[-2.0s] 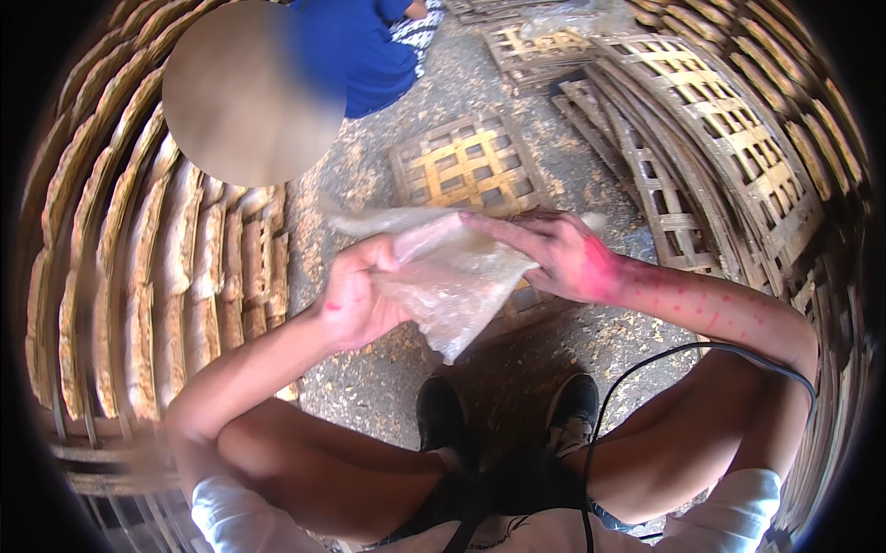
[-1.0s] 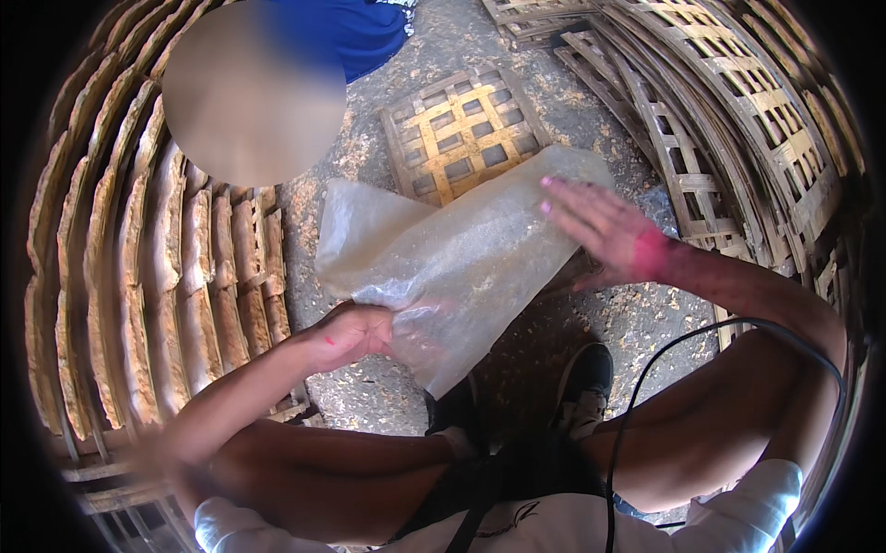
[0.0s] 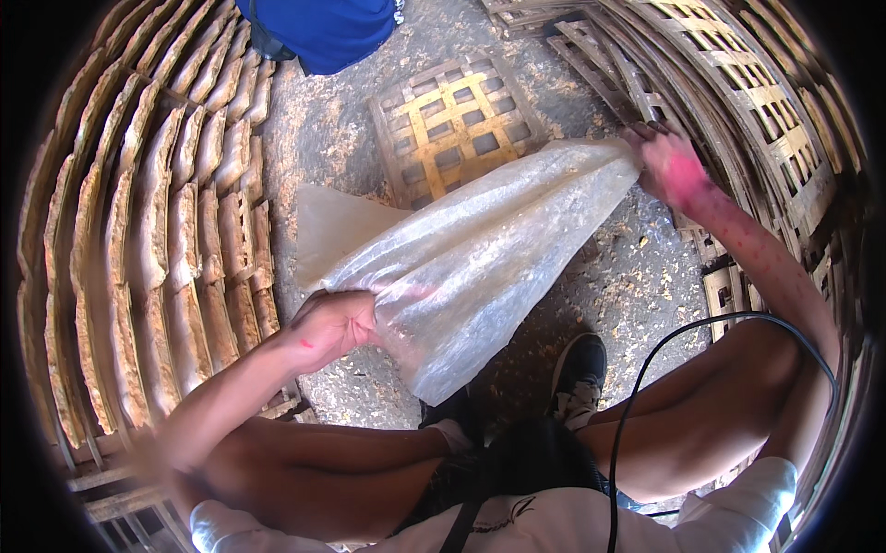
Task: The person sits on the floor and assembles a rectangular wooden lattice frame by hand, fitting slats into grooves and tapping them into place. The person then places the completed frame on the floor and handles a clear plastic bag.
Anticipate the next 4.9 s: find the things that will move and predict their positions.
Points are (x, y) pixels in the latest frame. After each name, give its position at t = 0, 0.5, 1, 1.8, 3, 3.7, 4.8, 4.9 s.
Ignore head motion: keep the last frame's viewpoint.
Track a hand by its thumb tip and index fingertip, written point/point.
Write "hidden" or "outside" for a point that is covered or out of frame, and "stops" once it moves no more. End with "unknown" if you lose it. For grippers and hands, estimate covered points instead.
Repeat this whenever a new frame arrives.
clear plastic bag: (471, 263) (474, 272) (488, 265) (479, 290) (457, 274) (471, 259) (461, 194) (431, 177)
left hand: (369, 310)/(353, 325) (397, 334)/(395, 340) (391, 331)/(383, 352) (405, 424)/(426, 407) (450, 377)/(478, 300) (503, 297)/(488, 290) (439, 179)/(497, 201) (409, 159)/(469, 179)
right hand: (641, 178)/(628, 136) (577, 178)/(545, 154) (641, 166)/(622, 129) (644, 191)/(625, 174) (516, 307)/(475, 228) (513, 273)/(472, 248) (758, 149)/(752, 104) (734, 125)/(725, 79)

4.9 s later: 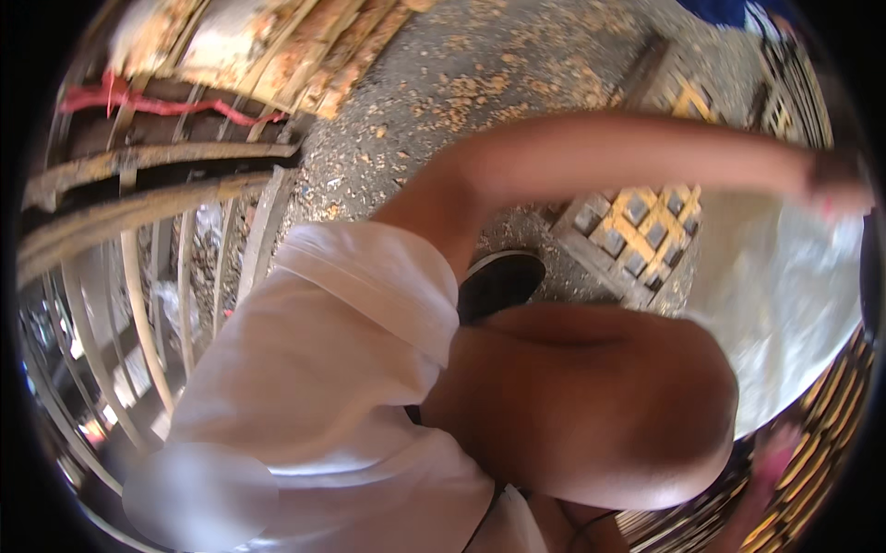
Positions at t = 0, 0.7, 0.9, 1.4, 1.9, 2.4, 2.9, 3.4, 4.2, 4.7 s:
clear plastic bag: (775, 297) (754, 300) (749, 314) (784, 282) (657, 215) (645, 244) (658, 267) (659, 250) (663, 249) (651, 263)
left hand: (798, 316)/(776, 325) (851, 274)/(800, 298) unknown
right hand: (768, 376)/(787, 364) (798, 291)/(839, 280) (808, 328)/(823, 321) (764, 436)/(791, 424) (662, 336)/(675, 308) (685, 240)/(704, 234) (662, 222)/(686, 206) (685, 248)/(721, 259) (714, 327)/(723, 322) (663, 235)/(688, 222)

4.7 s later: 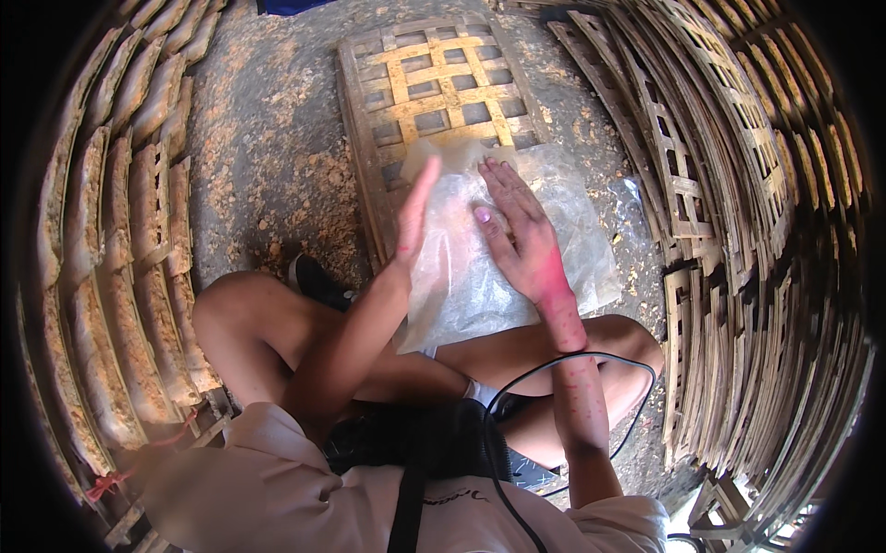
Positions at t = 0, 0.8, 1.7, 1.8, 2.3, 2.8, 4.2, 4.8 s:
clear plastic bag: (501, 246) (493, 226) (501, 226) (498, 225) (504, 237) (495, 228) (556, 237) (560, 196)
left hand: (420, 161)/(477, 160) (426, 161)/(490, 136) (438, 181)/(491, 132) (430, 172)/(487, 134) (456, 187)/(479, 185) (442, 185)/(461, 179) (520, 215)/(535, 177) (443, 238)/(618, 184)
right hand: (479, 213)/(489, 168) (591, 184)/(607, 173) (579, 185)/(601, 166) (570, 186)/(589, 163) (523, 199)/(531, 181) (577, 189)/(572, 185) (598, 177)/(591, 173) (590, 182)/(578, 188)

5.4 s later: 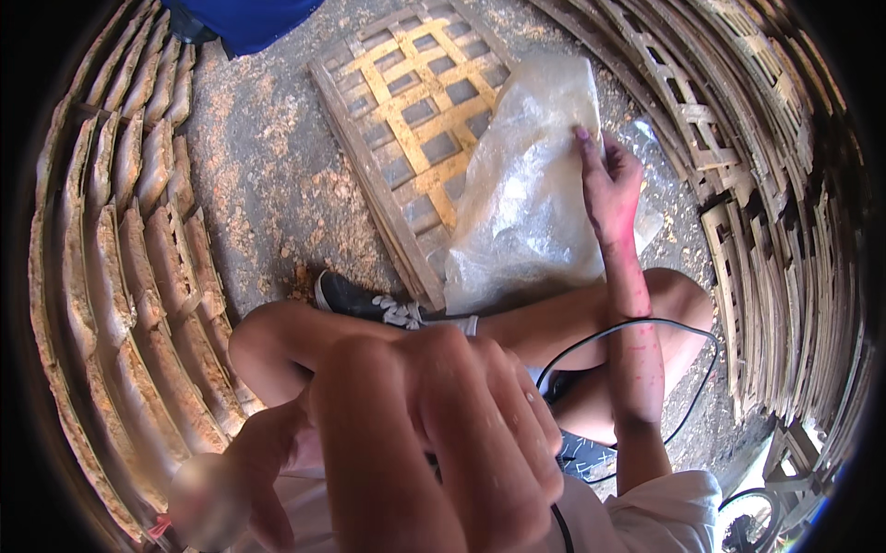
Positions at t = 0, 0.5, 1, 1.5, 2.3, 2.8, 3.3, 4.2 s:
clear plastic bag: (533, 194) (528, 195) (529, 195) (526, 186) (526, 194) (525, 193) (527, 198) (519, 206)
left hand: (282, 400)/(609, 278) (311, 472)/(548, 437) (325, 494)/(480, 495) (373, 390)/(490, 298) (490, 142)/(494, 121) (487, 148)/(484, 114) (489, 168)/(499, 129) (477, 178)/(508, 119)
right hand: (581, 132)/(577, 138) (572, 135)/(571, 139) (569, 138)/(569, 140) (569, 141)/(571, 135) (526, 179)/(530, 164) (507, 188)/(537, 182) (540, 160)/(551, 153) (526, 162)/(548, 120)

